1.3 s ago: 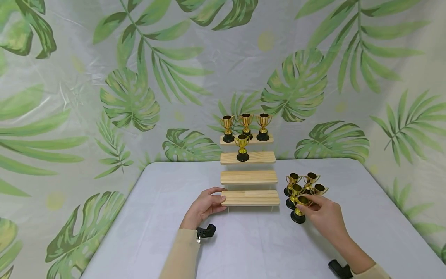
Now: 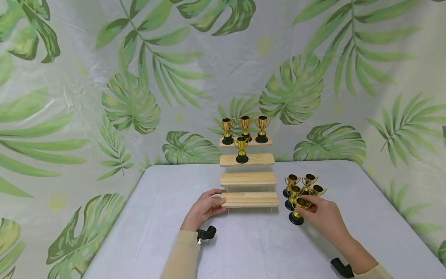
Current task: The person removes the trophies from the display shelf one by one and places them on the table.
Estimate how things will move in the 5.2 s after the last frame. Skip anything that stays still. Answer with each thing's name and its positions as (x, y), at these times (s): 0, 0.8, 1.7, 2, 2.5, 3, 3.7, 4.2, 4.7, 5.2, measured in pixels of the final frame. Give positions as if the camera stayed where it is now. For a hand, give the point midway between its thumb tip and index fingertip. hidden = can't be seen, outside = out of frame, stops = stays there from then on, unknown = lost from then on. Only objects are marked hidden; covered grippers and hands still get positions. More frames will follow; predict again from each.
right hand: (299, 202) (304, 200) (309, 194) (306, 190) (294, 186) (281, 180) (261, 166) (255, 155) (253, 143) (249, 134)

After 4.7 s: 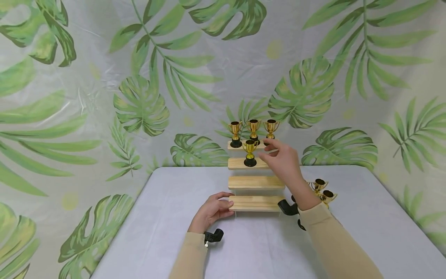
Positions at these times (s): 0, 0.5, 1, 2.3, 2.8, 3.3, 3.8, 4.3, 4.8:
small gold trophy with black base: (250, 153) (250, 153) (250, 153) (250, 154) (251, 154) (251, 156) (258, 162) (270, 166) (282, 169)
right hand: (262, 146) (258, 136) (253, 138) (250, 144) (251, 144) (251, 148) (258, 153) (269, 157) (282, 161)

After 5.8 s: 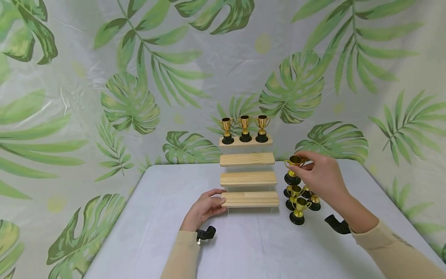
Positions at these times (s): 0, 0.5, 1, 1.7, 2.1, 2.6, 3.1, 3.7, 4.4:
small gold trophy with black base: (293, 170) (303, 173) (310, 180) (322, 189) (325, 195) (325, 204) (323, 211) stops
right hand: (292, 162) (302, 165) (309, 171) (320, 178) (324, 183) (323, 192) (321, 200) stops

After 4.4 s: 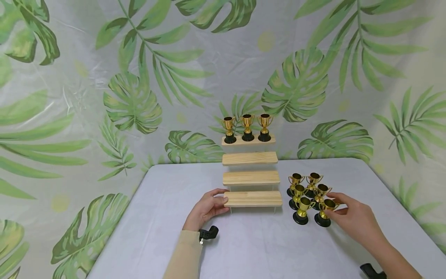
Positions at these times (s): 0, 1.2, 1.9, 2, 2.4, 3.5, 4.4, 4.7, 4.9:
right hand: (325, 202) (334, 184) (324, 167) (322, 163) (315, 155) (289, 135) (276, 118) (271, 118) (269, 118)

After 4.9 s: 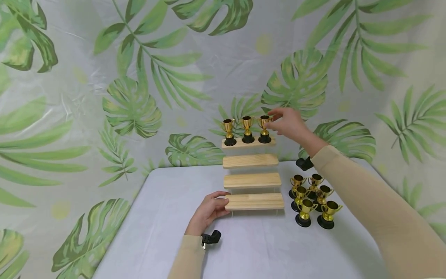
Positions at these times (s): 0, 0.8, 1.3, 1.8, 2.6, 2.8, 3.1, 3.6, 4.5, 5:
small gold trophy with black base: (265, 129) (266, 129) (269, 128) (274, 128) (279, 140) (279, 146) (279, 152) (277, 165) (278, 197) (284, 209)
right hand: (268, 120) (265, 119) (268, 118) (273, 118) (276, 130) (278, 136) (278, 143) (276, 156) (278, 189) (284, 202)

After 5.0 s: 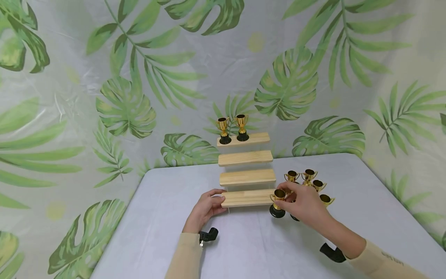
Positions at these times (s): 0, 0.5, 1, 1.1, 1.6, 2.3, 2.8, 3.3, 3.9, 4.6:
small gold trophy with black base: (279, 203) (281, 213) stops
right hand: (278, 197) (279, 205) (280, 206) (280, 206) (283, 208) (286, 193) (275, 175) (265, 160) (257, 133) (248, 114)

